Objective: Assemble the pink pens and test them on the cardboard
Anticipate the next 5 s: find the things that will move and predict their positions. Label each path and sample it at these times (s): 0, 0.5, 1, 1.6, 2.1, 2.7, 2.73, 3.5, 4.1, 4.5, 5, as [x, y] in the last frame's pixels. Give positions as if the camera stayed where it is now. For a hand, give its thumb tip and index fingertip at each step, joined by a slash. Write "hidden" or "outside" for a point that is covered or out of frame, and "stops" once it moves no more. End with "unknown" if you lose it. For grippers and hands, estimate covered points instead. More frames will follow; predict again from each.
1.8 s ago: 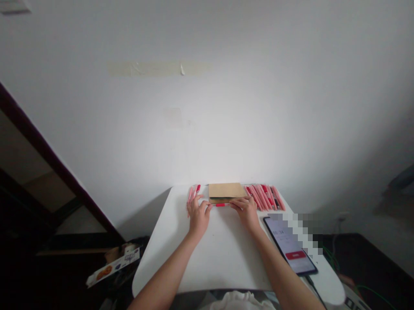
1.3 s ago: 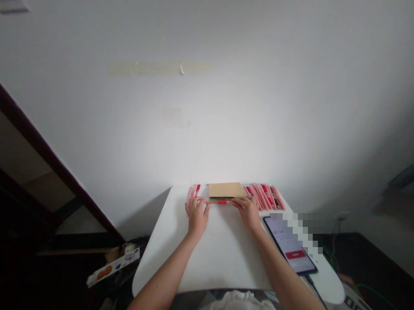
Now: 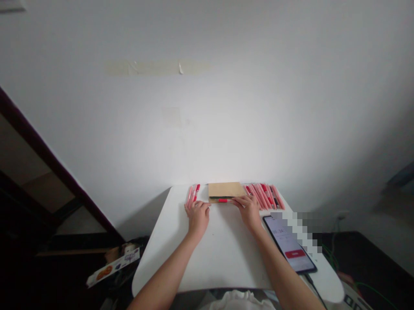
clear pen barrel with red clip: [232, 201] [228, 205] [230, 204] [233, 201] [234, 200] [234, 200] [234, 200] [233, 203] [230, 205] [235, 201] [240, 199]
right hand: [234, 199]/[232, 200] [232, 202]/[229, 202] [233, 202]/[231, 202] [237, 199]/[234, 199] [238, 199]/[235, 199] [239, 199]/[235, 199] [239, 199]/[235, 199] [237, 201]/[233, 200] [234, 203]/[231, 202] [239, 199]/[235, 199] [245, 197]/[241, 197]

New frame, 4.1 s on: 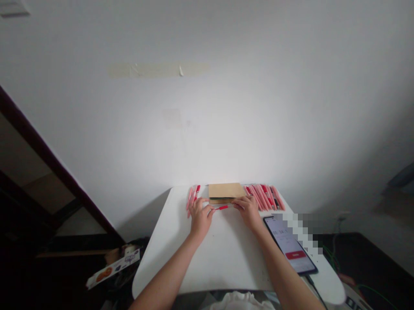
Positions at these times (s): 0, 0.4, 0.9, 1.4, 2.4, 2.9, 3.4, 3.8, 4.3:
clear pen barrel with red clip: [231, 206] [236, 202] [240, 199] [240, 199] [239, 198] [236, 201] [230, 208] [229, 208] [232, 203]
red pen grip sleeve: [223, 208] [228, 204] [232, 200] [231, 199] [231, 198] [227, 202] [222, 211] [221, 211] [219, 208]
left hand: [212, 210]/[214, 210] [207, 209]/[210, 209] [203, 209]/[206, 208] [208, 211]/[209, 213] [213, 215]/[212, 217] [213, 213]/[213, 213] [217, 215]/[218, 211] [217, 214]/[218, 212] [215, 212]/[215, 211]
right hand: [235, 203]/[231, 203] [240, 200]/[236, 200] [245, 198]/[241, 197] [244, 198]/[241, 198] [244, 197]/[240, 197] [240, 199]/[236, 199] [234, 206]/[230, 205] [235, 206]/[231, 205] [239, 201]/[235, 201]

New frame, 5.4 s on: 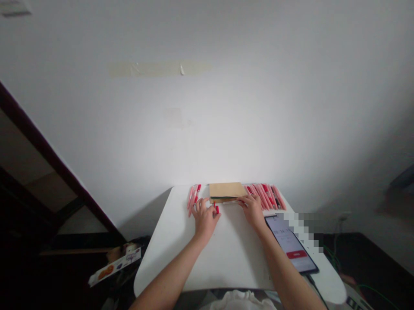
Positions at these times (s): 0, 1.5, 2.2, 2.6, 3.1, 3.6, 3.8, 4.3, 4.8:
left hand: [218, 214]/[215, 215] [219, 210]/[219, 211] [218, 208]/[219, 205] [218, 208]/[218, 206] [219, 210]/[219, 206] [217, 208]/[218, 209] [217, 208]/[218, 212] [219, 209]/[218, 212] [222, 213]/[220, 214]
right hand: [239, 200]/[236, 200] [230, 209]/[228, 208] [232, 205]/[229, 204] [233, 205]/[230, 204] [233, 205]/[230, 204] [233, 205]/[230, 204] [233, 204]/[230, 203] [236, 201]/[233, 201] [236, 201]/[233, 200]

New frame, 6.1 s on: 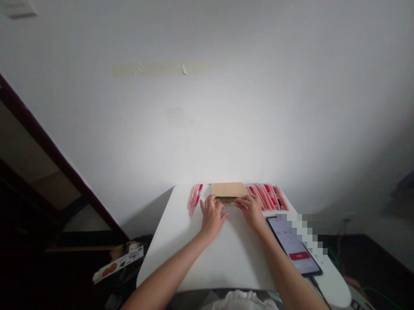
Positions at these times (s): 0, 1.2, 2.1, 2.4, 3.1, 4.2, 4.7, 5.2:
clear pen barrel with red clip: [229, 203] [232, 208] [234, 207] [236, 204] [239, 207] [236, 209] stops
left hand: [226, 214]/[223, 210] [228, 212]/[229, 211] [228, 211]/[229, 210] [226, 210]/[228, 209] [223, 207]/[223, 207] [221, 207]/[222, 206] [224, 208]/[225, 207] [226, 209]/[227, 208]
right hand: [237, 202]/[234, 201] [237, 208]/[232, 206] [237, 207]/[233, 205] [239, 205]/[235, 203] [240, 209]/[235, 207] [238, 211]/[233, 213] [238, 205]/[234, 202] [236, 204]/[234, 205]

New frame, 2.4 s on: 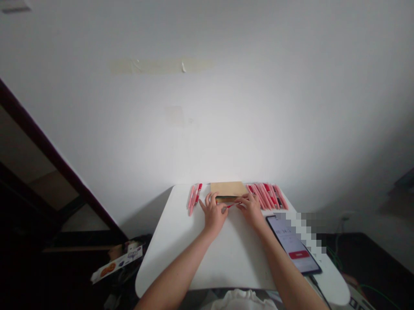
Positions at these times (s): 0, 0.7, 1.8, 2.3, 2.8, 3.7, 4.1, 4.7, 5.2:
right hand: [239, 204]/[235, 202] [240, 209]/[234, 206] [238, 211]/[233, 213] [237, 204]/[234, 201] [236, 204]/[234, 204] [239, 200]/[237, 203] [240, 201]/[236, 203] [233, 207]/[230, 208] [233, 207]/[228, 209]

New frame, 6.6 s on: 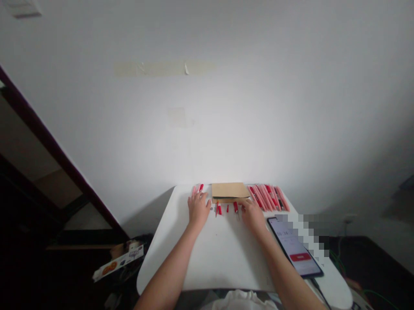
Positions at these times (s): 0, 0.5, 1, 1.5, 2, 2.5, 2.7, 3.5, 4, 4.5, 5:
left hand: [209, 200]/[209, 195] [208, 200]/[208, 195] [209, 200]/[209, 195] [210, 200]/[211, 195] [225, 209]/[225, 208] stops
right hand: [247, 208]/[237, 204] [237, 211]/[233, 208] [238, 214]/[233, 210] [238, 211]/[232, 208] [244, 208]/[239, 202] [244, 210]/[240, 206] [245, 210]/[239, 204] [245, 206]/[239, 206] [238, 204]/[234, 205] stops

